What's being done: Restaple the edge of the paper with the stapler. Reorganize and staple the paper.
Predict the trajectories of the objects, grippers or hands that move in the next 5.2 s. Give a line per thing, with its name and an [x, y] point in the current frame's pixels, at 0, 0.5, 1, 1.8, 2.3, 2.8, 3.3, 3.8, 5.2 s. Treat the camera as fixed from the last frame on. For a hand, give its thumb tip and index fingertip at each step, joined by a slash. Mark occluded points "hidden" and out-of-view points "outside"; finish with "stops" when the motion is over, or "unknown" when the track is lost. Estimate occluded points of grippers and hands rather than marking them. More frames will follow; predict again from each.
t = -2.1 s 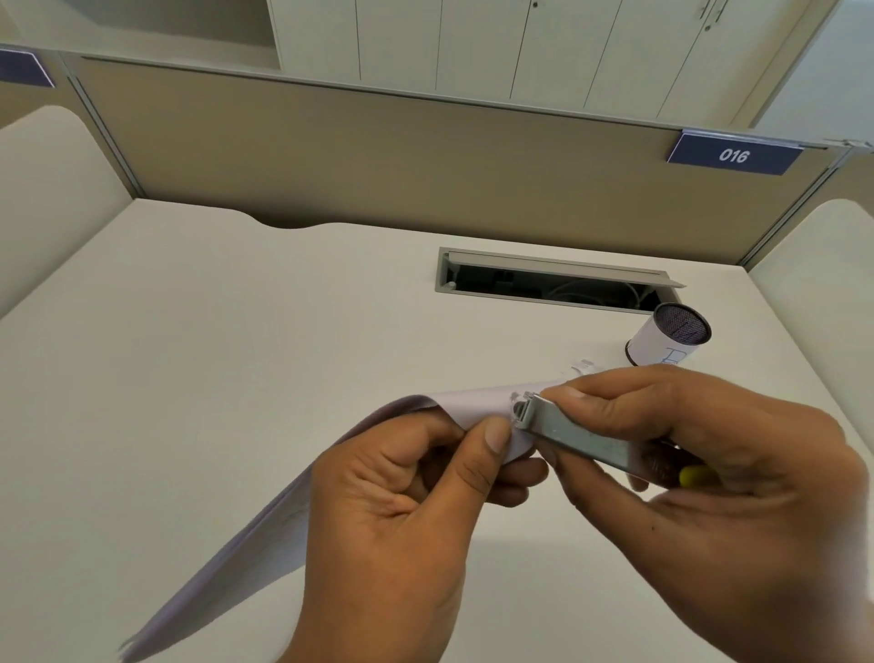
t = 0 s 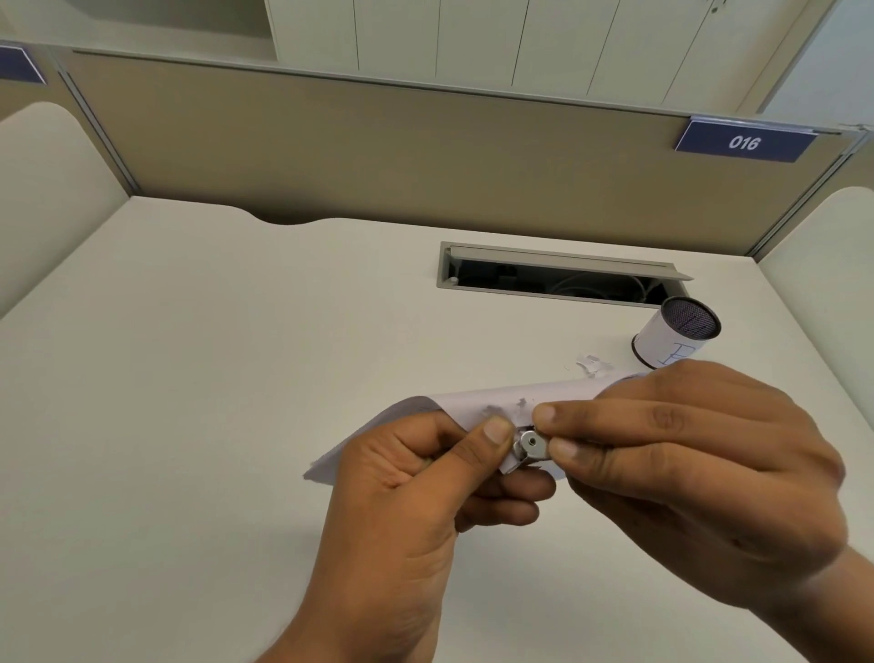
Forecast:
stack of printed paper sheets: [410, 417] [464, 409] [446, 426] [447, 402] [495, 405] [497, 548] [457, 525] [462, 556] [462, 556]
small silver stapler with yellow tips: hidden [594, 316] [497, 343] stops
left hand: [545, 421]/[548, 444] [439, 378]/[462, 399] [435, 366]/[448, 372] [452, 351]/[465, 359] [470, 317]/[473, 368] [506, 414]/[493, 368] [467, 420]/[474, 368] [467, 434]/[487, 389] [466, 423]/[490, 412]

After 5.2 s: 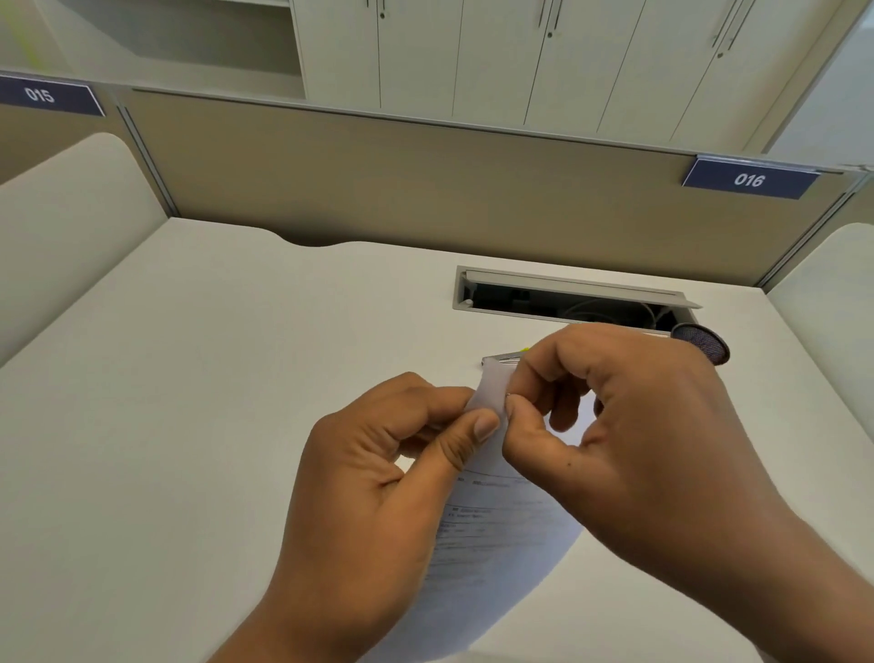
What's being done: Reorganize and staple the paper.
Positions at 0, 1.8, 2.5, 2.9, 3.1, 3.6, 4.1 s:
stack of printed paper sheets: [492, 533] hidden [495, 469] [508, 465] [499, 508] [519, 539] [574, 537]

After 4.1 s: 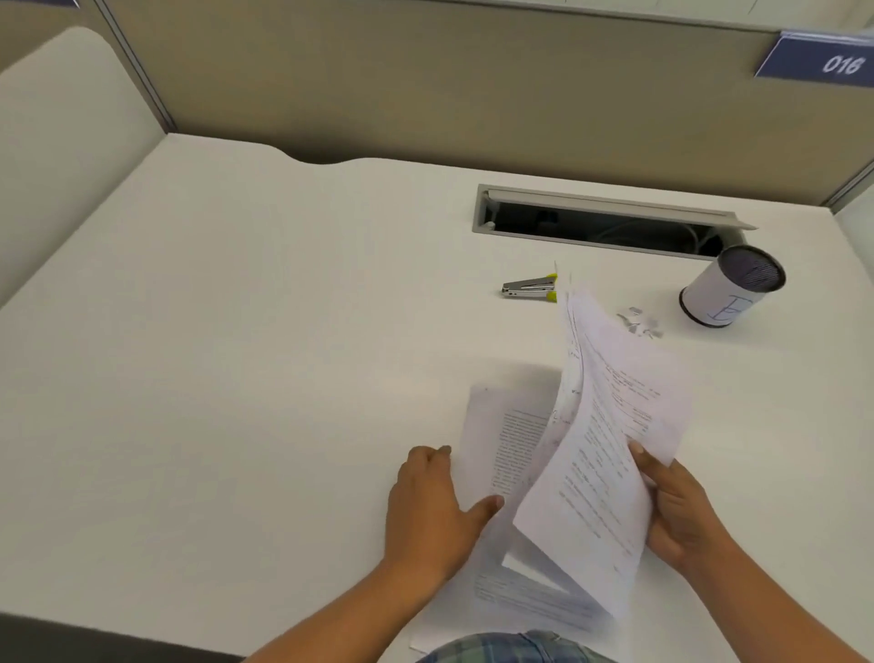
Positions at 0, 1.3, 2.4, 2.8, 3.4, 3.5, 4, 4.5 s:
stack of printed paper sheets: [594, 465] [545, 465] [540, 401] [604, 260] [558, 303] [553, 307] stops
left hand: [501, 488]/[453, 448] [437, 356]/[442, 355] [486, 358]/[483, 341] [527, 241]/[536, 211] [475, 217]/[526, 216] [484, 200]/[514, 212] [504, 286]/[507, 276] [508, 285]/[507, 267]
right hand: [626, 446]/[614, 427] [602, 460]/[603, 454] [610, 386]/[588, 364] [639, 269]/[650, 211] [611, 302]/[617, 259] [604, 307]/[612, 266] [590, 320]/[592, 284] [600, 308]/[599, 281]

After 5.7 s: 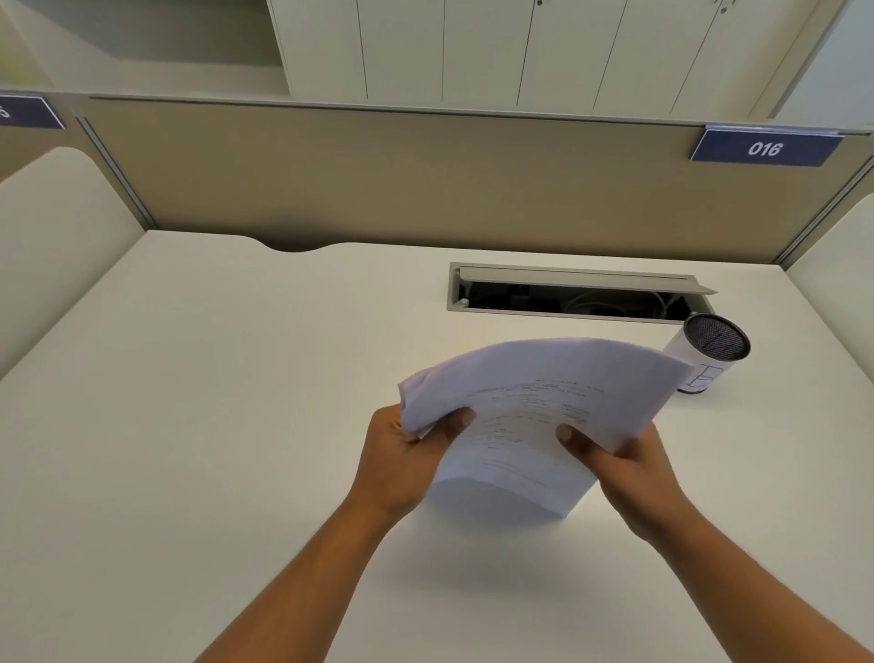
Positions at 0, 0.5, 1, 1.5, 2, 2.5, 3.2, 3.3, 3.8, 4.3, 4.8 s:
stack of printed paper sheets: [526, 424] [496, 504] [466, 500] stops
small silver stapler with yellow tips: hidden [507, 364] [507, 364] [520, 343] [502, 331] [462, 369] [439, 384] [442, 376] [433, 400] [433, 401] [461, 359]
left hand: [466, 406]/[471, 384] [426, 406]/[430, 393] [418, 405]/[417, 391] [417, 407]/[415, 396] [416, 405]/[417, 393] [413, 408]/[412, 398] [415, 411]/[410, 408] stops
right hand: [555, 428]/[564, 391] [540, 468]/[528, 458] [530, 383]/[525, 347] [524, 347]/[524, 335] [492, 315]/[478, 322] [449, 347]/[438, 366] [426, 398]/[418, 376] [428, 391]/[420, 368] [426, 413]/[414, 397] [425, 406]/[419, 402] [455, 377]/[442, 352]

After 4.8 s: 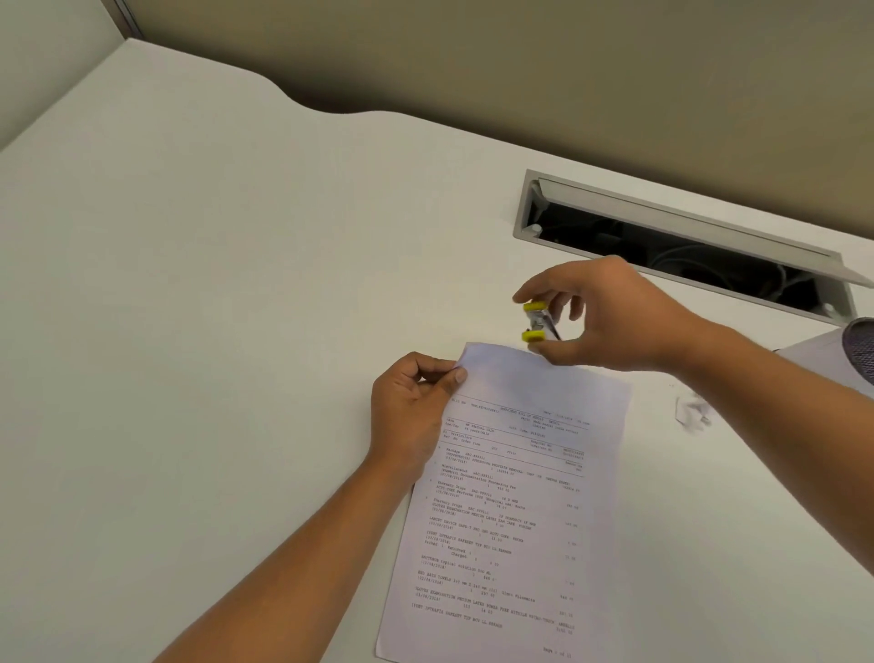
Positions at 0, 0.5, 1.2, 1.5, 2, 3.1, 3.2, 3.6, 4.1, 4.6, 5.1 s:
stack of printed paper sheets: [508, 499] [513, 494] [517, 499] [540, 623] outside hidden hidden hidden hidden hidden hidden
small silver stapler with yellow tips: [541, 321] [556, 312] [564, 316] stops
left hand: [462, 372]/[456, 370] [464, 374]/[456, 372] [467, 380]/[464, 370] [527, 471]/[544, 439] outside outside outside unknown
right hand: [528, 345]/[515, 304] [577, 335]/[575, 296] [631, 320]/[655, 296] [662, 487]/[607, 501] outside unknown

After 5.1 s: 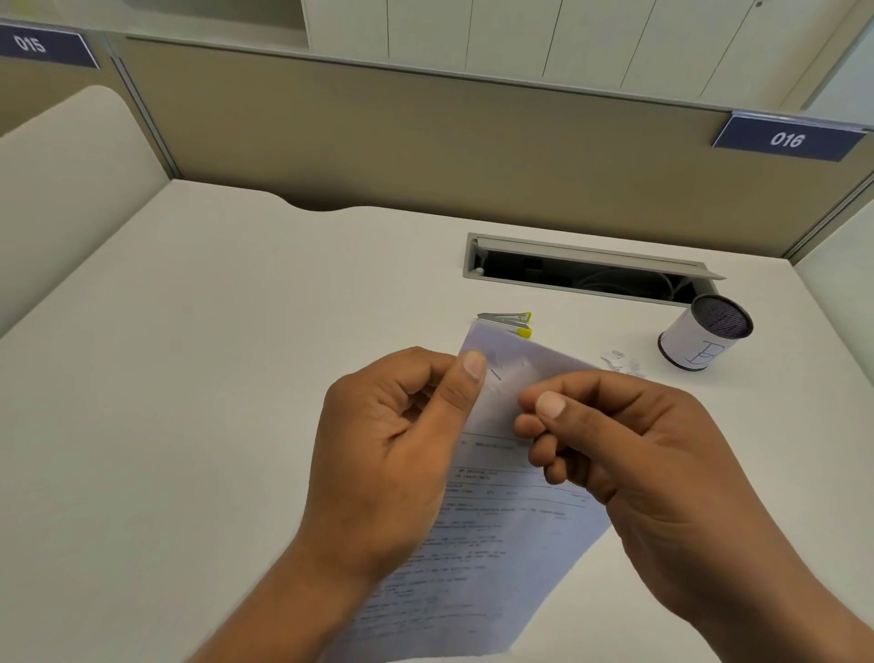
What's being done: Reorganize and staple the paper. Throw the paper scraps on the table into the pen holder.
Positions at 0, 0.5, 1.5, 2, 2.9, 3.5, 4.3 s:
stack of printed paper sheets: [492, 506] [532, 393] [498, 419] [473, 422] [404, 326] [393, 301] [398, 295]
left hand: [477, 355]/[489, 411] [494, 415]/[503, 400] [436, 446]/[456, 427] [395, 400]/[411, 407] [349, 320]/[350, 310] [382, 332]/[349, 308] [393, 322]/[365, 312]
right hand: [544, 409]/[513, 408] [537, 405]/[510, 437] [584, 388]/[549, 403] [567, 424]/[567, 407] [462, 356]/[466, 327] [429, 382]/[440, 351] [438, 379]/[453, 337]

